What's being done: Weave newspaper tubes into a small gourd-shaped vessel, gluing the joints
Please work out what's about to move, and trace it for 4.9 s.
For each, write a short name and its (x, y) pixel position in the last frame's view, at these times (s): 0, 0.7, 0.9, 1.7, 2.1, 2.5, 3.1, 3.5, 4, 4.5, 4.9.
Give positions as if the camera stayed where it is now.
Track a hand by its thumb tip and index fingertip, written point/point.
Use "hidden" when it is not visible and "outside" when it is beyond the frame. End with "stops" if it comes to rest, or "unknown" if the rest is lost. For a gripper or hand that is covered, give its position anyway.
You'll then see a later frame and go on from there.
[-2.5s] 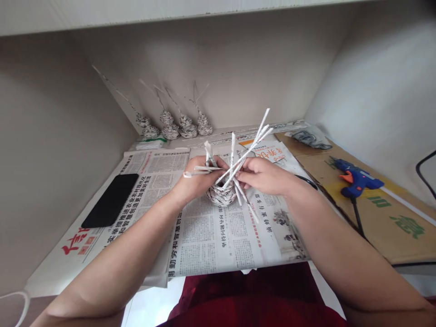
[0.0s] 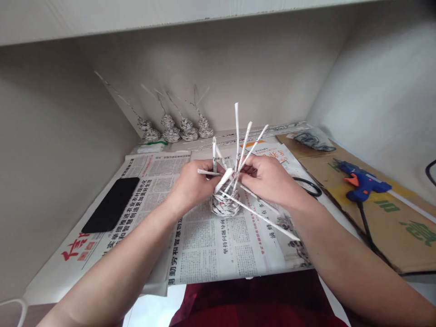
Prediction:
unfinished woven newspaper gourd with long tube spokes: (225, 197) (229, 197) (229, 192) (234, 194) (233, 197) (230, 193) (227, 184) stops
left hand: (224, 177)/(224, 178) (227, 179)/(228, 179) (226, 180)/(227, 180) (229, 179)/(229, 185) (229, 182)/(231, 182) (226, 177)/(223, 182) (229, 171)/(225, 177) (230, 173)/(227, 179) (230, 173)/(227, 180) (230, 172)/(234, 171) (225, 172)/(225, 175)
right hand: (237, 176)/(233, 176) (229, 190)/(231, 174) (229, 196)/(232, 172) (236, 173)/(234, 180) (230, 180)/(226, 186) (214, 212)/(217, 182) (236, 169)/(233, 169) (245, 172)/(238, 173) (250, 172)/(244, 176) (247, 173)/(240, 175) (235, 174)/(234, 172)

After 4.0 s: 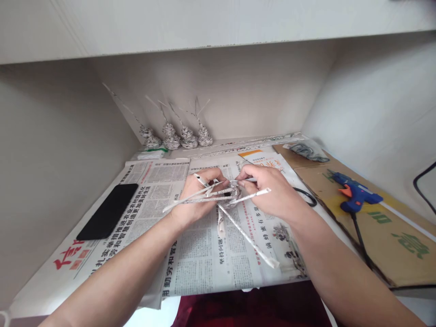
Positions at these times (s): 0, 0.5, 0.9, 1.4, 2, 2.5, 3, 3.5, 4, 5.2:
unfinished woven newspaper gourd with long tube spokes: (228, 193) (227, 194) (226, 193) (227, 190) (229, 190) (230, 191) (230, 190) (231, 193) (230, 193) (231, 182)
left hand: (228, 182)/(225, 189) (228, 181)/(232, 180) (223, 181)/(223, 184) (221, 180)/(226, 177) (225, 180)/(231, 177) (223, 182)/(233, 181) (226, 182)/(233, 176) (232, 185)/(237, 185) (229, 184)/(235, 185) (230, 180)/(230, 166)
right hand: (247, 181)/(241, 185) (244, 182)/(238, 185) (233, 184)/(231, 182) (235, 179)/(235, 178) (238, 169)/(238, 165) (238, 173)/(243, 179) (240, 186)/(238, 187) (245, 190)/(240, 193) (241, 183)/(235, 187) (242, 181)/(238, 178)

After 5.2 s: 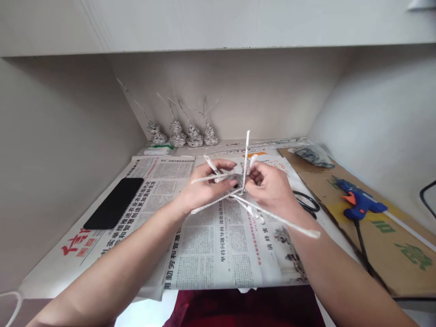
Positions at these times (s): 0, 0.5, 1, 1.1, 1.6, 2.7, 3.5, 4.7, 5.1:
unfinished woven newspaper gourd with long tube spokes: (236, 183) (234, 177) (231, 165) (232, 164) (227, 181) (222, 182) (219, 185) (228, 184) (226, 190)
right hand: (247, 182)/(244, 178) (249, 175)/(247, 172) (251, 168)/(248, 163) (251, 168)/(248, 164) (236, 177)/(235, 172) (236, 177)/(238, 177) (239, 181)/(237, 181) (239, 177)/(237, 175) (239, 179)/(237, 177)

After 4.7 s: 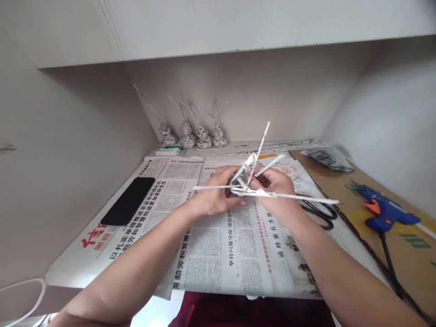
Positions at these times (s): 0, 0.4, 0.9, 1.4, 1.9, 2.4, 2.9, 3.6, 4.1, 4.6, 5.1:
left hand: (244, 201)/(247, 174) (238, 182)/(240, 173) (237, 193)/(245, 172) (238, 178)/(242, 178) (237, 180)/(239, 180) (242, 178)/(238, 174) (235, 178)/(235, 163) (234, 184)/(242, 179) (236, 183)/(242, 180) (232, 182)/(238, 184) (234, 181)/(237, 182)
right hand: (249, 179)/(246, 177) (249, 182)/(247, 180) (247, 183)/(248, 183) (246, 184)/(242, 183) (248, 185)/(247, 186) (248, 181)/(246, 181) (255, 176)/(254, 176) (249, 182)/(247, 184) (247, 183)/(244, 182) (249, 183)/(247, 181) (246, 183)/(245, 179)

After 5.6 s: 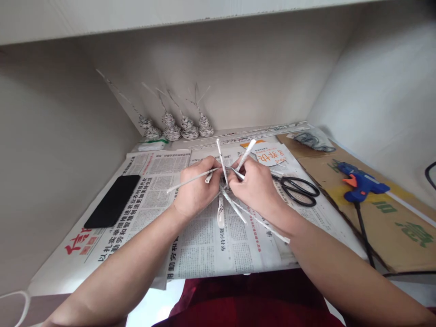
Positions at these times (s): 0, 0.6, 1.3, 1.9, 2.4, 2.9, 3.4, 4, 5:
left hand: (220, 170)/(221, 172) (224, 169)/(224, 172) (223, 169)/(227, 168) (220, 173)/(224, 174) (219, 173)/(225, 173) (218, 174)/(223, 173) (224, 171)/(229, 171) stops

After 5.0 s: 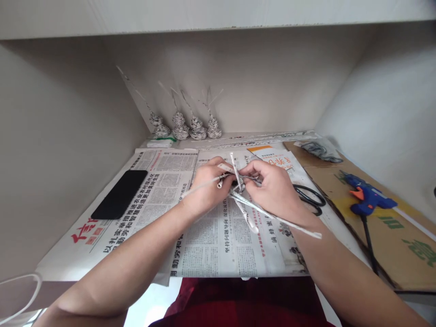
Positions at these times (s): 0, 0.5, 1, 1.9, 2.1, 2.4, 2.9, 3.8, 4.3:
left hand: (233, 175)/(240, 175) (230, 172)/(234, 173) (228, 173)/(231, 175) (228, 172)/(229, 176) (231, 170)/(232, 173) (232, 171)/(233, 170) stops
right hand: (248, 180)/(240, 176) (246, 176)/(242, 173) (240, 178)/(239, 180) (239, 177)/(236, 176) (244, 167)/(245, 168) (244, 165)/(245, 167) (241, 169)/(243, 164) (238, 171)/(242, 171) (236, 174)/(239, 173)

